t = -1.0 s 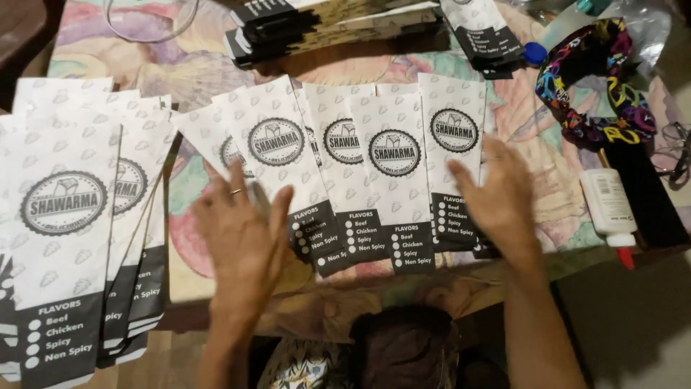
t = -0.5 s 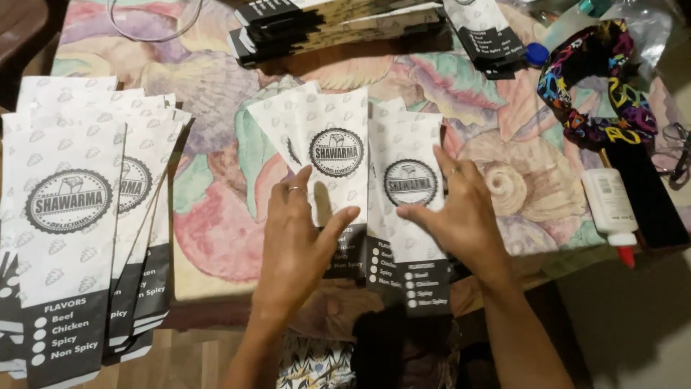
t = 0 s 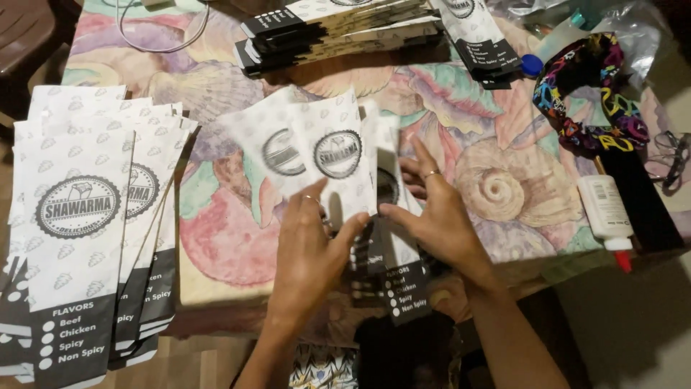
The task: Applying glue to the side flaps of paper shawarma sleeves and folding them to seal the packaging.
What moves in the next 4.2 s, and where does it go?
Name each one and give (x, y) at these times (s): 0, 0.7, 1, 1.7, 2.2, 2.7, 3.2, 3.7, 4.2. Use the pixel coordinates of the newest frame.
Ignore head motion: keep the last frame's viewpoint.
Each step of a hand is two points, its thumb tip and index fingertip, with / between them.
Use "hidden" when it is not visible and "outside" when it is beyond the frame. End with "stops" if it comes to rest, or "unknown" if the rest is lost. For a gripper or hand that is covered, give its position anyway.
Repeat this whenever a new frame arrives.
bunch of black-and-white shawarma sleeves: (351, 194) (342, 205) (335, 216) (308, 214) (308, 214) (268, 205) (303, 221) (324, 222) (343, 230)
left hand: (368, 218)/(323, 184) (351, 225)/(319, 194) (340, 230)/(309, 196) (314, 241)/(275, 206) (313, 244)/(275, 209) (307, 231)/(295, 214) (306, 224)/(274, 195) (283, 236)/(185, 207) (288, 236)/(231, 195)
right hand: (381, 210)/(422, 137) (355, 217)/(395, 149) (343, 221)/(376, 169) (305, 226)/(335, 145) (307, 216)/(320, 148) (330, 230)/(318, 176) (401, 269)/(430, 182) (421, 229)/(433, 204) (458, 237)/(487, 180)

